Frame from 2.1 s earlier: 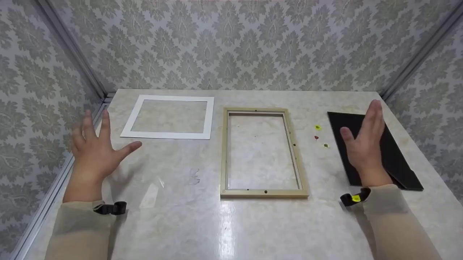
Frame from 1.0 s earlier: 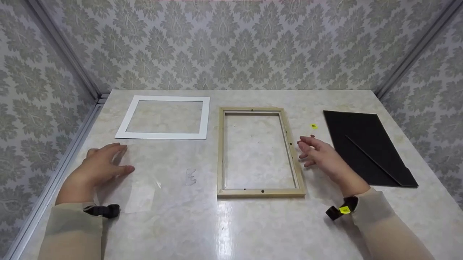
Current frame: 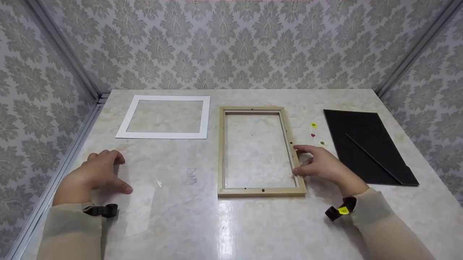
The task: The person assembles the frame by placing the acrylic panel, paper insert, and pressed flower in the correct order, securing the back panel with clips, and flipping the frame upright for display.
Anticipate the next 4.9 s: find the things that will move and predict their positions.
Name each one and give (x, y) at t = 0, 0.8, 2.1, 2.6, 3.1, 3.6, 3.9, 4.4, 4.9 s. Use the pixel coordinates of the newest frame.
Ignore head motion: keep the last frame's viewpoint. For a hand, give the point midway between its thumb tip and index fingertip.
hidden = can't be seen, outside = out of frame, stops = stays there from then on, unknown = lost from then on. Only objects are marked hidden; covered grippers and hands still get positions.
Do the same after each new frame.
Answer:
clear acrylic panel: (158, 181) (147, 171) (172, 136) (215, 133) (252, 143) (257, 147) stops
left hand: (124, 175) (95, 151) (135, 133) (175, 139) (210, 142) (221, 153) (222, 155) stops

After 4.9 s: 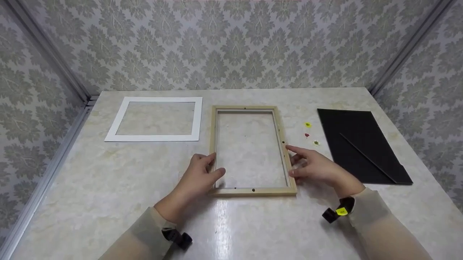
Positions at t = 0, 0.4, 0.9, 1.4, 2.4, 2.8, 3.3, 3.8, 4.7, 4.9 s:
white paper mat: (158, 118) (158, 118) (158, 118) (158, 118) (159, 117) (157, 113) (152, 109) (155, 99) (214, 112) (228, 125)
left hand: (215, 160) (214, 163) (204, 151) (121, 127) (115, 135) (112, 122) (106, 115) (101, 111) (155, 91) (174, 94)

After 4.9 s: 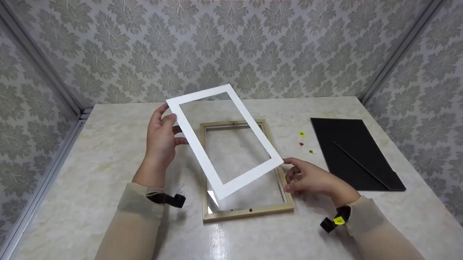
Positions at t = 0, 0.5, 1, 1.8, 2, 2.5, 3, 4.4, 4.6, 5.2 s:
white paper mat: (224, 136) (232, 161) (239, 163) stops
left hand: (169, 107) (188, 124) (198, 134) (203, 145) (203, 145) (204, 145) (199, 143) stops
right hand: (277, 173) (277, 173) (277, 173) (277, 173) (278, 173) (277, 173) (294, 150) (311, 150) stops

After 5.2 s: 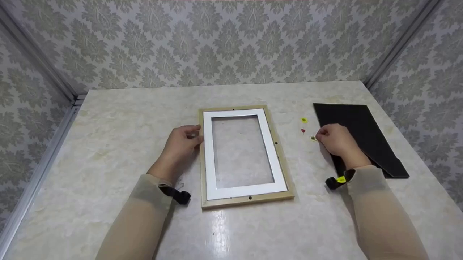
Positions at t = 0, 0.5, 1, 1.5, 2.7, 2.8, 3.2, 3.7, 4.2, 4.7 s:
white pressed flower: (313, 138) (313, 139) (313, 137) (312, 137) (248, 130) (246, 131) stops
right hand: (312, 136) (312, 136) (311, 136) (312, 135) (248, 127) (246, 128) (248, 125) (284, 112) (301, 132) (303, 132)

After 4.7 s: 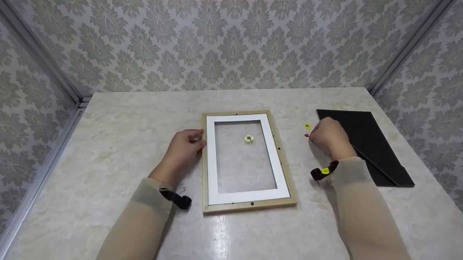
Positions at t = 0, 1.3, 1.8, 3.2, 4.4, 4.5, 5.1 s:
red pressed flower: (307, 135) (280, 131) (258, 149) (252, 154) stops
right hand: (307, 138) (279, 134) (261, 151) (307, 112) (306, 125) stops

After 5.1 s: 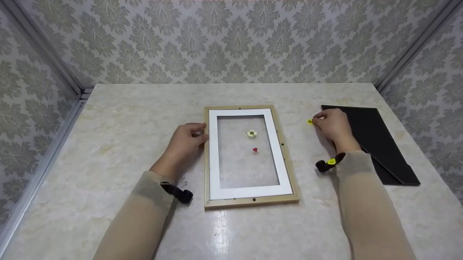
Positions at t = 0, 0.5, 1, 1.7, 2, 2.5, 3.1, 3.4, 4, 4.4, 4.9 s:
yellow pressed flower: (310, 121) (309, 121) (309, 120) (265, 129) (250, 164) (248, 175) stops
right hand: (308, 118) (304, 121) (303, 119) (262, 130) (247, 163) (246, 174) (253, 152) (279, 111) (305, 101) (304, 105) (303, 105)

